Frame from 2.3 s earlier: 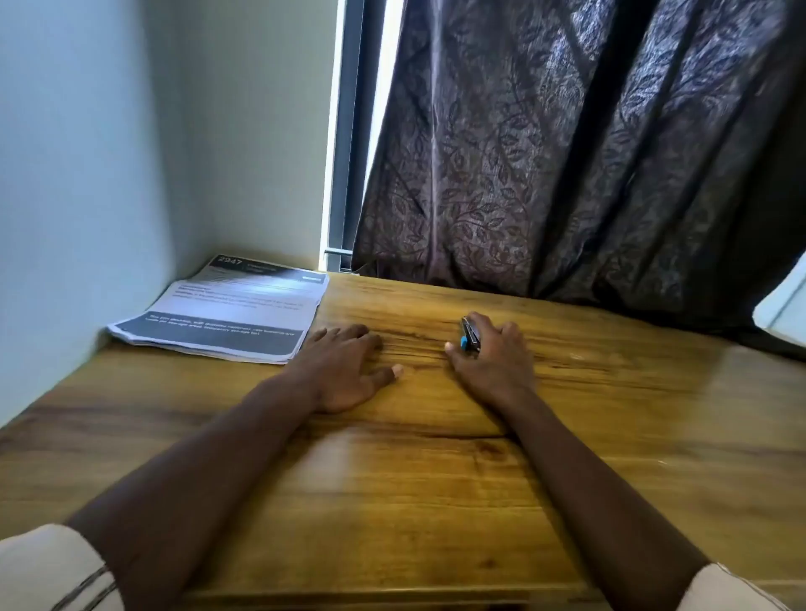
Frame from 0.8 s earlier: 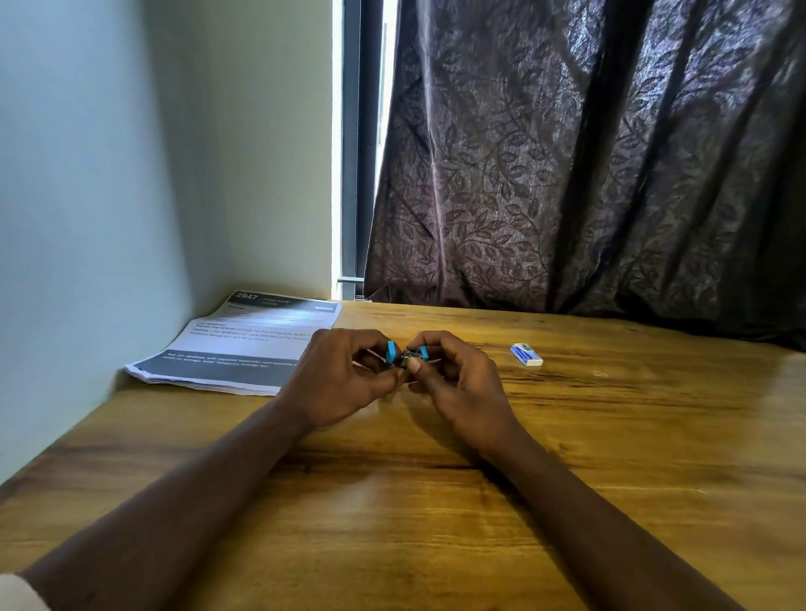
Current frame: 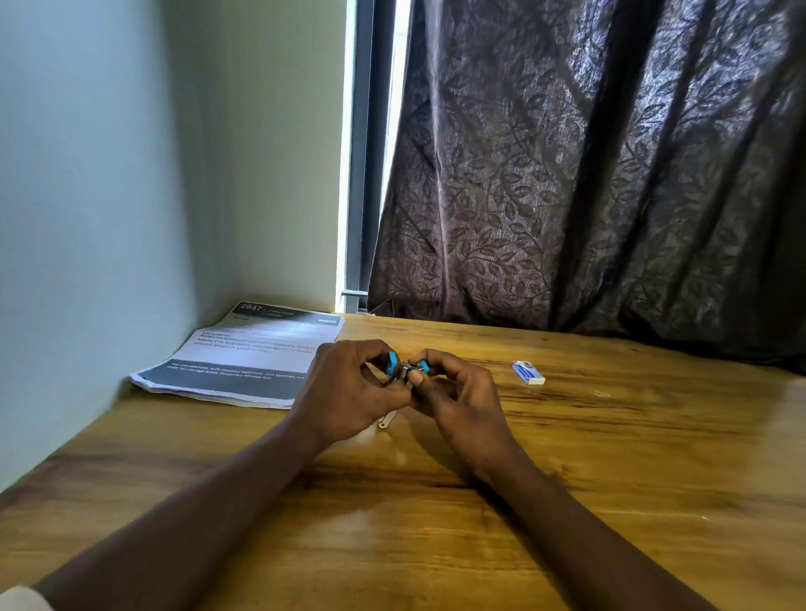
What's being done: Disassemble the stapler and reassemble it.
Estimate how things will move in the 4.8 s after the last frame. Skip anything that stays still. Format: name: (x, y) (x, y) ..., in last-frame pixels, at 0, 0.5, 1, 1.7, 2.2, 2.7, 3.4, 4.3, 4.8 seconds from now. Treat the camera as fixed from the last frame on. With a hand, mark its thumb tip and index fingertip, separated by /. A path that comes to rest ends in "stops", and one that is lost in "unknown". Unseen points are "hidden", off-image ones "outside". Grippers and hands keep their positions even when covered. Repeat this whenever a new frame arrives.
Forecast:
small metal stapler with blue tips: (404, 372) (400, 356) (421, 402) (420, 381) (417, 388) (424, 408) (400, 405) (415, 404) (413, 413)
left hand: (410, 384)/(401, 372) (352, 333)/(363, 324) (387, 368)/(394, 347) (407, 397)/(412, 373) (405, 384)/(410, 377) (384, 360)/(385, 351) (388, 369)/(387, 330) (405, 382)/(405, 364) (404, 381)/(403, 373)
right hand: (417, 374)/(411, 360) (451, 372)/(449, 356) (425, 365)/(409, 391) (417, 375)/(422, 412) (412, 382)/(427, 414) (431, 378)/(412, 389) (406, 385)/(394, 384) (415, 376)/(426, 358) (409, 382)/(410, 368)

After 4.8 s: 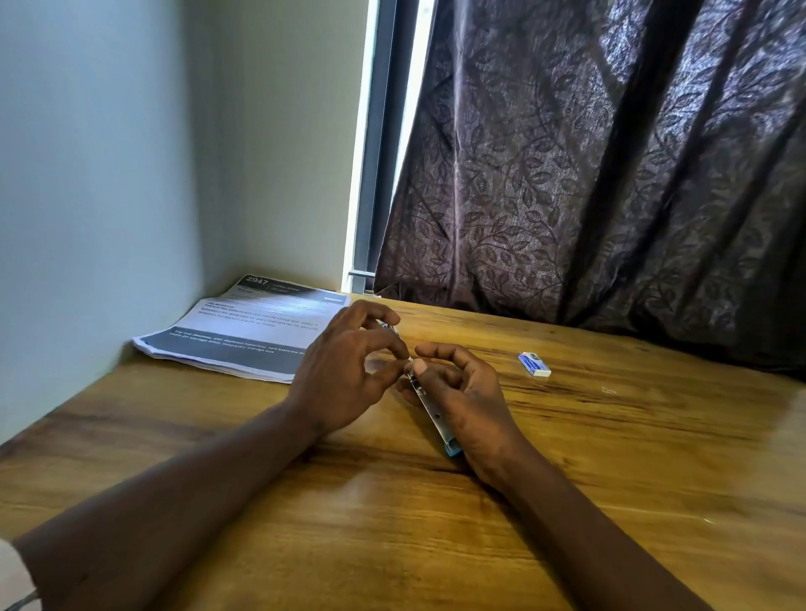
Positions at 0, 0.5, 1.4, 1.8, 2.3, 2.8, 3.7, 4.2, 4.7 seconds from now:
small metal stapler with blue tips: (422, 392) (426, 359) (397, 381) (421, 383) stops
blue and white staple box: (534, 365) (534, 365) (534, 365) (534, 365) (526, 362) (516, 368) (406, 356) (413, 360) (425, 354)
short strip of staples: hidden (386, 336) (391, 398) stops
left hand: (409, 364)/(408, 355) (381, 325)/(377, 332) (395, 385)/(398, 388) (402, 386)/(401, 365) (416, 421)/(396, 357) (416, 420)/(397, 356) (398, 347)/(401, 340) (403, 354)/(406, 340) (388, 341)/(399, 332)
right hand: (414, 364)/(416, 350) (424, 368)/(436, 336) (426, 376)/(416, 363) (445, 357)/(444, 338) (517, 365)/(536, 361) (498, 366)/(500, 359) (421, 365)/(426, 304) (429, 368)/(422, 349) (445, 357)/(435, 341)

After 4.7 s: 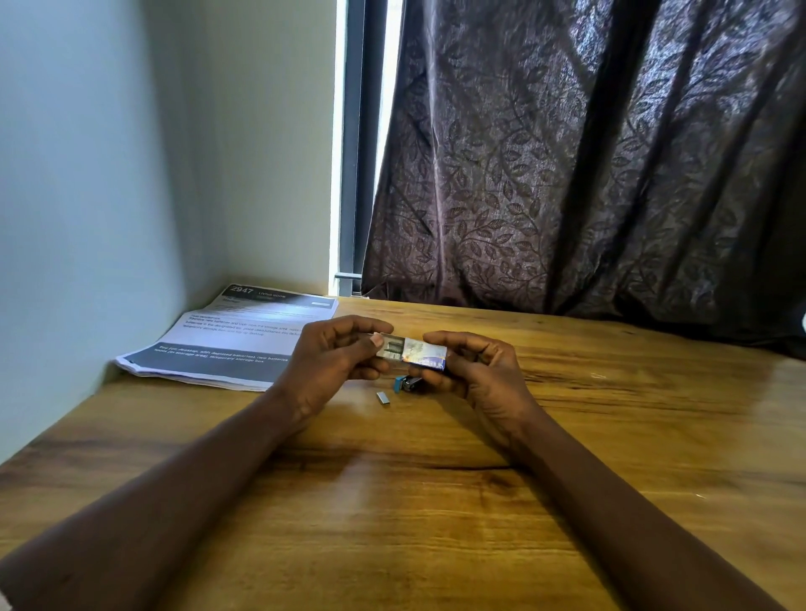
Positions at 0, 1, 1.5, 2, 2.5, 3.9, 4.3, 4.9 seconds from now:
blue and white staple box: (416, 353) (410, 365) (415, 364) (432, 352) (432, 351) (409, 358) stops
short strip of staples: (383, 398) (383, 398) (383, 398) (383, 398) (383, 398) (389, 345) hidden hidden
left hand: (378, 342)/(388, 332) (386, 364)/(391, 350) (384, 359)/(387, 353) (363, 365)/(361, 365) (379, 370)/(376, 362) (386, 342)/(384, 332) (377, 338)/(385, 333) (380, 348)/(380, 332)
right hand: (436, 354)/(425, 339) (423, 362)/(419, 349) (428, 361)/(424, 352) (447, 351)/(446, 343) (448, 351)/(446, 344) (417, 358)/(416, 349) (423, 356)/(420, 348) (422, 359)/(423, 351)

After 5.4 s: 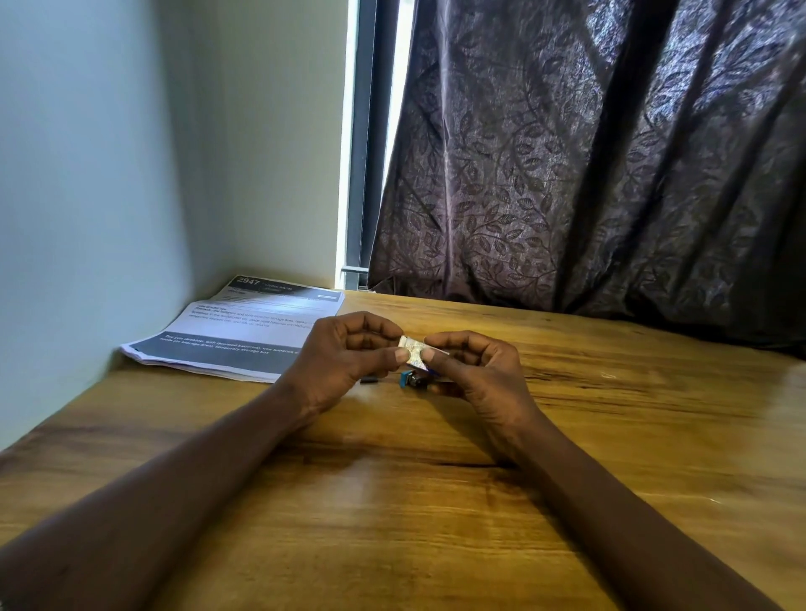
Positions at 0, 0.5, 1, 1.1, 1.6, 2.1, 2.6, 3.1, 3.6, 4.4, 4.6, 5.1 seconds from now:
small metal stapler with blue tips: (416, 378) (416, 378) (416, 378) (416, 378) (416, 378) (416, 378) (416, 378) (429, 372) (450, 368) (409, 376) stops
blue and white staple box: (419, 354) (412, 350) (404, 367) (408, 349) (429, 347) (546, 374) stops
short strip of staples: (369, 380) (369, 380) (369, 380) (369, 380) (369, 380) (369, 380) (369, 380) (378, 377) (384, 344) (387, 328) (391, 340) (396, 346)
left hand: (404, 356)/(400, 339) (385, 340)/(394, 331) (394, 340)/(408, 337) (394, 339)/(407, 329) (404, 351)/(407, 335) (393, 383)/(398, 353) (372, 373)/(385, 352) (383, 381)/(384, 372) (397, 354)/(398, 345) (389, 336)/(399, 321) (378, 349)/(401, 328) (396, 353)/(395, 339)
right hand: (427, 355)/(428, 344) (426, 368)/(415, 342) (409, 392)/(408, 335) (422, 373)/(417, 349) (451, 350)/(449, 340) (561, 372)/(560, 379) (441, 368)/(440, 339) (433, 372)/(431, 357) (440, 354)/(437, 360) (410, 387)/(403, 346) (409, 386)/(402, 354) (404, 388)/(403, 352)

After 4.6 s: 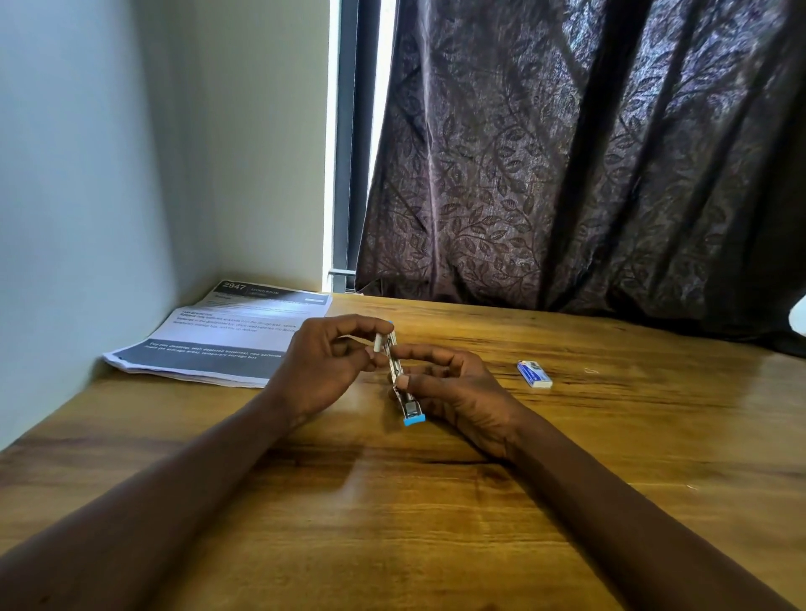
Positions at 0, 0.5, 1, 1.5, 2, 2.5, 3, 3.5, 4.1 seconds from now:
small metal stapler with blue tips: (399, 377) (397, 379) (400, 375) (402, 388) (394, 386) (386, 394) (396, 394) (410, 399) (385, 351)
left hand: (366, 351)/(389, 330) (385, 354)/(383, 341) (385, 353)/(385, 342) (388, 360)/(385, 351) (390, 374)/(384, 330) (372, 353)/(375, 334) (362, 333)/(370, 337) (374, 341)/(383, 345) (380, 341)/(381, 339)
right hand: (398, 386)/(390, 355) (393, 388)/(392, 354) (392, 387)/(389, 357) (391, 388)/(386, 364) (391, 387)/(390, 357) (386, 402)/(384, 356) (392, 390)/(385, 356) (402, 365)/(394, 367) (413, 359)/(417, 331)

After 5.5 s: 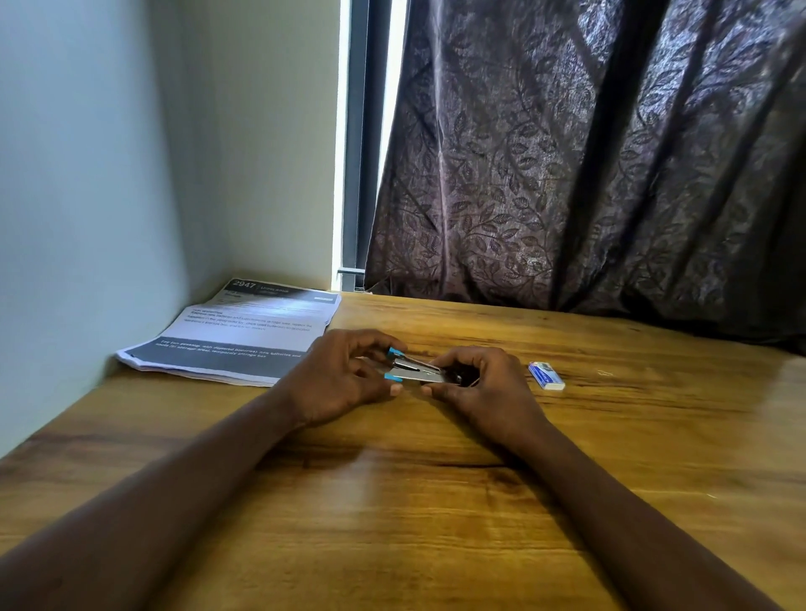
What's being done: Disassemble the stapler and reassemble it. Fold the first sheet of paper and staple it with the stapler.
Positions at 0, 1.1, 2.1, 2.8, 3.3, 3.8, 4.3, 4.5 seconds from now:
small metal stapler with blue tips: (417, 369) (415, 373) (473, 364) (487, 370) (487, 370) hidden hidden hidden
printed sheet of paper: (241, 331) (241, 331) (241, 331) (247, 326) (254, 325) (265, 318) (308, 279) (367, 358)
left hand: (397, 391)/(405, 347) (393, 393)/(401, 364) (349, 371)/(333, 332) (258, 371)/(237, 345) (251, 354)/(235, 342) (232, 338)/(212, 307) (261, 342)/(275, 305) (290, 382)/(303, 372)
right hand: (421, 389)/(428, 364) (424, 394)/(430, 372) (459, 362)/(477, 345) (297, 313)/(335, 309) (323, 315)/(321, 311) (313, 272)/(311, 270) (383, 302)/(382, 296) (446, 385)/(434, 376)

